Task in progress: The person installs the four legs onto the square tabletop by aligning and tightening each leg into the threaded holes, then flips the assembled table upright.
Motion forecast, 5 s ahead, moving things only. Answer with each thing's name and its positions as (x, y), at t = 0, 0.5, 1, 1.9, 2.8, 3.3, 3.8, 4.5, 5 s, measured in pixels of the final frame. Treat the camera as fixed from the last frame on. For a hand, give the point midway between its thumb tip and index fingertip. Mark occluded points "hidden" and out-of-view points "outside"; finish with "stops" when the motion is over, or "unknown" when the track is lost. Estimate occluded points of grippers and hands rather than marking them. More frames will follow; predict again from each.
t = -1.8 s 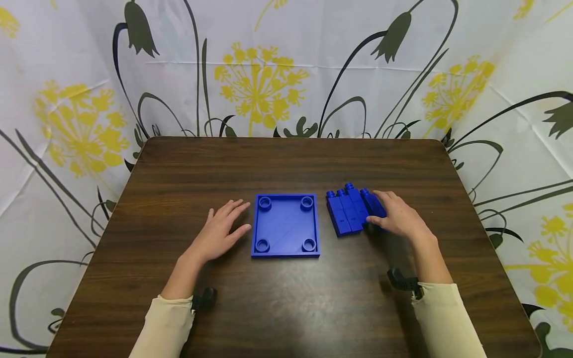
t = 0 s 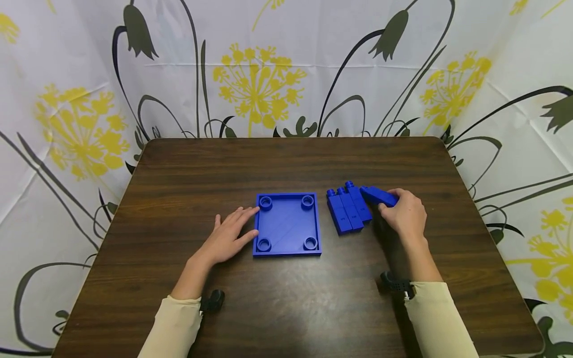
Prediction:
blue table leg: (379, 196) (378, 180) (334, 182) (279, 185) (265, 187) (263, 190) (258, 191) (261, 190) (264, 189)
right hand: (373, 198) (368, 178) (323, 179) (267, 180) (249, 182) (250, 185) (245, 188) (251, 189) (254, 189)

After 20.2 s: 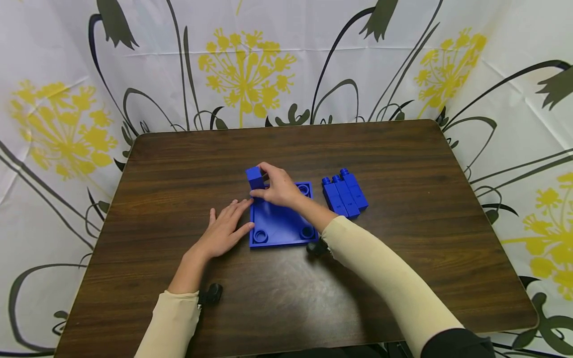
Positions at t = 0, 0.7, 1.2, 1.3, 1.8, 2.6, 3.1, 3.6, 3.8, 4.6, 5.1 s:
right hand: (242, 184) (242, 184) (243, 178) (243, 178) (242, 179) (243, 181) (244, 181) (244, 180) (244, 181) (267, 178) (341, 179)

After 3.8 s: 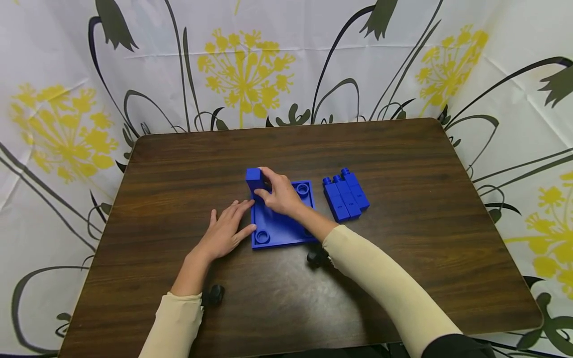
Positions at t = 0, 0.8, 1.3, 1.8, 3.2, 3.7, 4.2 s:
blue table leg: (356, 189) (356, 189) (356, 189) (355, 186) (365, 184) (379, 167) (344, 163)
right hand: (244, 182) (267, 179) (342, 179) (348, 193) (359, 190) (368, 167) (332, 156)

